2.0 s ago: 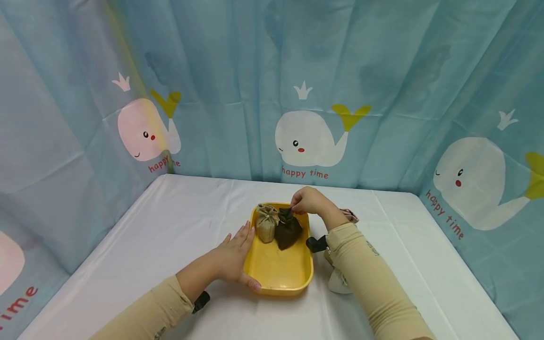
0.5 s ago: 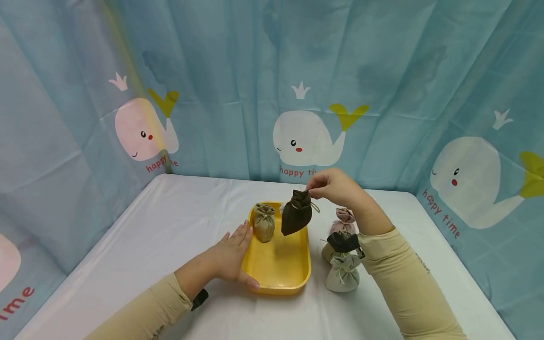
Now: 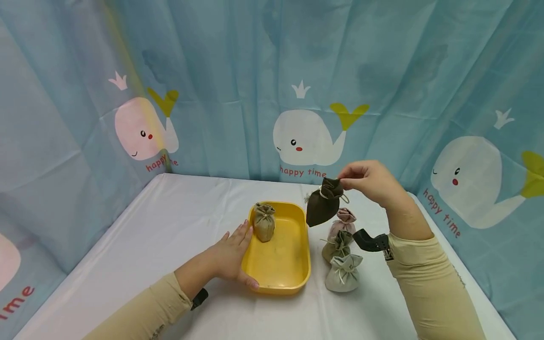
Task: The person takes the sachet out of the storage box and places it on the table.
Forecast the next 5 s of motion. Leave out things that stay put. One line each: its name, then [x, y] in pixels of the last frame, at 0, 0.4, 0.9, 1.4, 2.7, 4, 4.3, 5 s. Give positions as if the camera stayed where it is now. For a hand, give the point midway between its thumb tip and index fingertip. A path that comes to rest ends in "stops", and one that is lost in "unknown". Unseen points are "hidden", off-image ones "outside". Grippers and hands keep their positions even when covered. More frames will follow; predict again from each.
dark brown drawstring sachet: [323, 204] [357, 199] [383, 208] [378, 231] [370, 237] stops
right hand: [335, 183] [371, 177] [398, 191] [389, 216] [384, 223] [328, 188] [303, 190] [269, 204]

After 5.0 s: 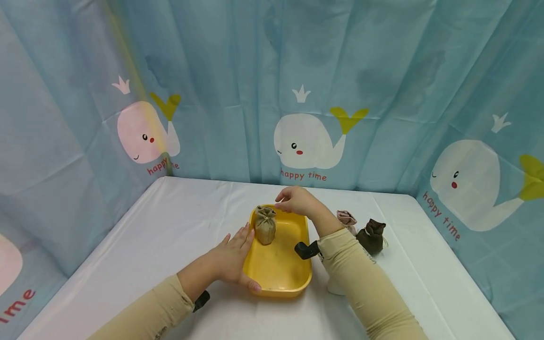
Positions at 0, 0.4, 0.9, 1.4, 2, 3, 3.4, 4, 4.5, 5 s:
tan drawstring sachet: [265, 227] [265, 227] [265, 227] [265, 227] [271, 227] [328, 207] [359, 217] [381, 240] [373, 251] [371, 259]
right hand: [270, 206] [272, 209] [266, 214] [267, 217] [271, 214] [337, 191] [372, 202] [391, 226] [382, 238] [379, 246]

